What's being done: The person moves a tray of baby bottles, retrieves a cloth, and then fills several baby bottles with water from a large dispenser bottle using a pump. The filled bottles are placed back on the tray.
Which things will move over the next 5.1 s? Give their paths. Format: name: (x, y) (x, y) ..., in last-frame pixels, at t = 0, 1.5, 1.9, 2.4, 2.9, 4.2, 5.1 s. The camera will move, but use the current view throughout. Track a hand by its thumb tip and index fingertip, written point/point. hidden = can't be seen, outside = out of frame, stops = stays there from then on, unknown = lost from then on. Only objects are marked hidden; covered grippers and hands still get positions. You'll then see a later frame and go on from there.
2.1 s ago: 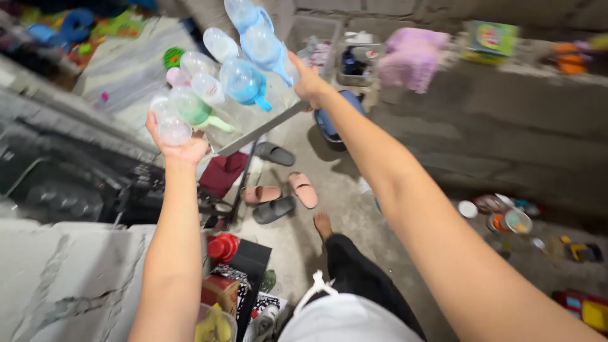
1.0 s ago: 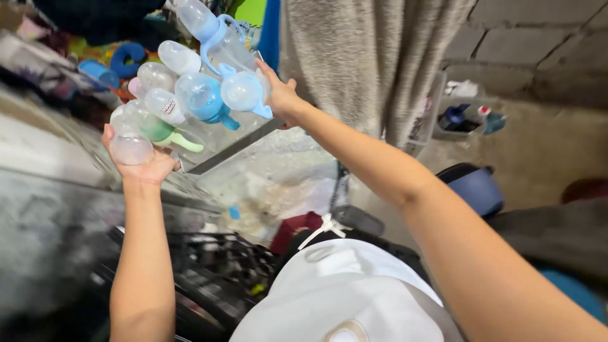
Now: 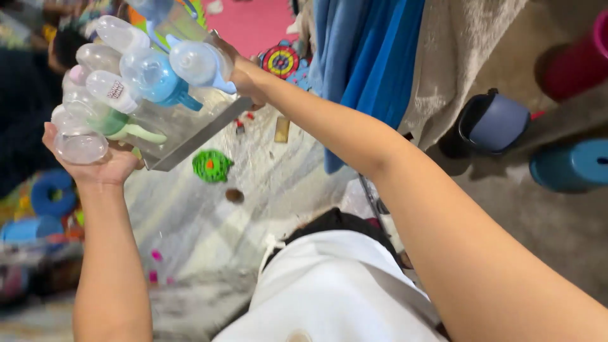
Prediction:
metal tray of baby bottles: (171, 119) (234, 42) (233, 15) outside outside outside outside
clear baby bottle with white collar: (81, 144) outside outside outside outside outside outside
tall baby bottle with light blue handles: (198, 65) outside outside outside outside outside outside
baby bottle with green collar and handle: (105, 118) outside outside outside outside outside outside
left hand: (45, 130)/(80, 89) outside outside outside outside outside outside
right hand: (213, 65)/(237, 67) outside outside outside outside outside outside

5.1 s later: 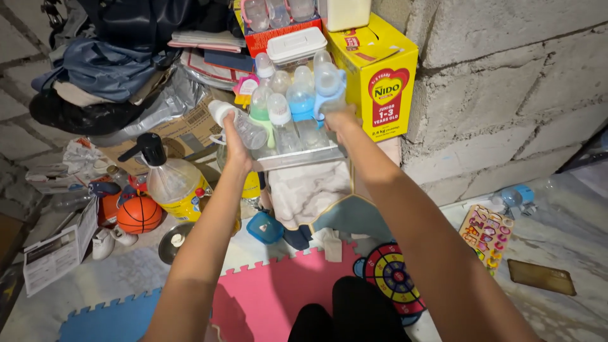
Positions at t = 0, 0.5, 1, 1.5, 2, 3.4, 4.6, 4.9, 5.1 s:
metal tray of baby bottles: (293, 141) (311, 111) stops
clear baby bottle with white collar: (239, 125) (249, 109) (267, 54) outside outside outside stops
tall baby bottle with light blue handles: (330, 90) (312, 66) (310, 29) outside outside outside stops
baby bottle with green collar and handle: (261, 114) hidden hidden hidden (302, 72) stops
left hand: (229, 114)/(243, 112) (268, 113)/(238, 110) (283, 61)/(255, 53) outside outside (299, 37)/(295, 25) (301, 29)/(294, 23) (284, 34)/(287, 35) (293, 45)/(289, 44)
right hand: (323, 133)/(344, 110) (308, 101)/(332, 87) (307, 70)/(330, 50) outside outside (325, 24)/(321, 21) (304, 31)/(305, 28) (306, 25)/(308, 22) (305, 18)/(310, 21)

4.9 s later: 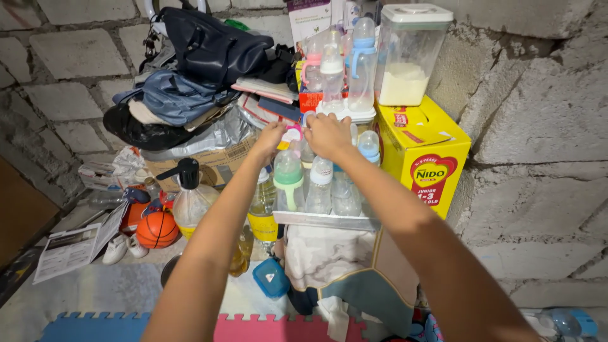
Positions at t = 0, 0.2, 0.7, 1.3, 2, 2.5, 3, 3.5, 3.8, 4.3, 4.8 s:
baby bottle with green collar and handle: (288, 181) (288, 181) (288, 181) (288, 181) (288, 181) (270, 193) (269, 184) (276, 208) (275, 211) (273, 177) (273, 173)
left hand: (285, 127)/(290, 126) (295, 137)/(293, 132) (285, 139)/(284, 134) (297, 129)/(299, 134) (301, 178)/(301, 150) (302, 171)/(294, 146) (280, 197)/(281, 160) (282, 234)/(278, 185) (279, 234)/(269, 188) (286, 192)/(261, 171) (285, 187)/(245, 159)
right hand: (304, 132)/(309, 128) (305, 126)/(311, 128) (305, 113)/(313, 122) (306, 121)/(313, 122) (311, 170)/(312, 160) (307, 164)/(305, 152) (300, 181)/(298, 159) (291, 194)/(289, 162) (294, 196)/(290, 167) stops

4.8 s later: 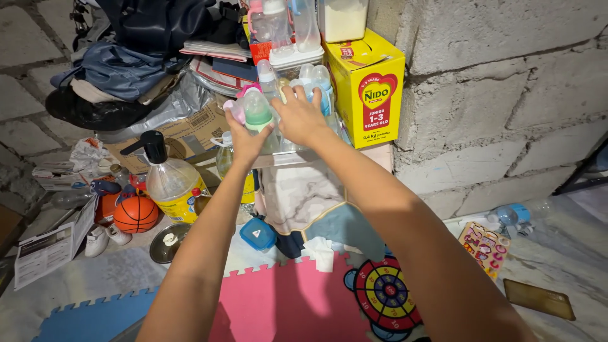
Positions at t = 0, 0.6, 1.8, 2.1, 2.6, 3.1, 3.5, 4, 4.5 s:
left hand: (272, 126)/(226, 108) (251, 122)/(211, 110) outside outside outside outside outside outside outside
right hand: (283, 126)/(274, 104) (283, 125)/(269, 104) outside outside outside outside outside outside outside

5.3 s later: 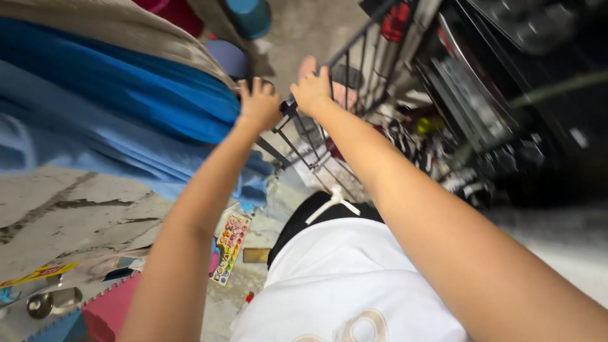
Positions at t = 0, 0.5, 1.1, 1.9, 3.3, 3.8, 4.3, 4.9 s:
black metal safety gate: (342, 95) (351, 98) (351, 116) (342, 136) hidden hidden hidden hidden
left hand: (274, 113)/(271, 97) (243, 113)/(233, 98) (227, 152)/(214, 142) (226, 155)/(215, 139) unknown
right hand: (300, 111)/(297, 91) (259, 129)/(246, 109) (243, 169)/(228, 164) (242, 190)/(226, 181) unknown

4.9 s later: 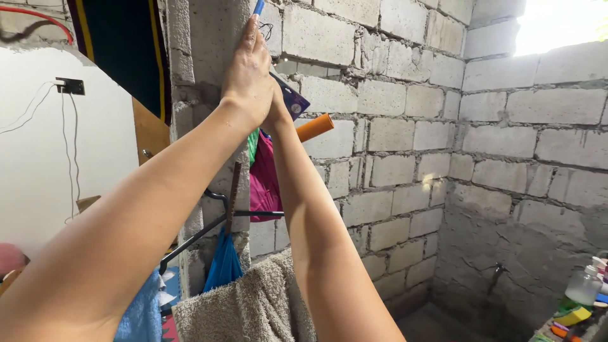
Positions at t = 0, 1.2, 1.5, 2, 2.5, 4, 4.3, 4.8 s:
left hand: (258, 91)/(257, 64) outside outside outside outside (189, 168)/(201, 162) (230, 148)/(238, 142) (245, 136)/(252, 134)
right hand: (244, 84)/(244, 72) outside unknown

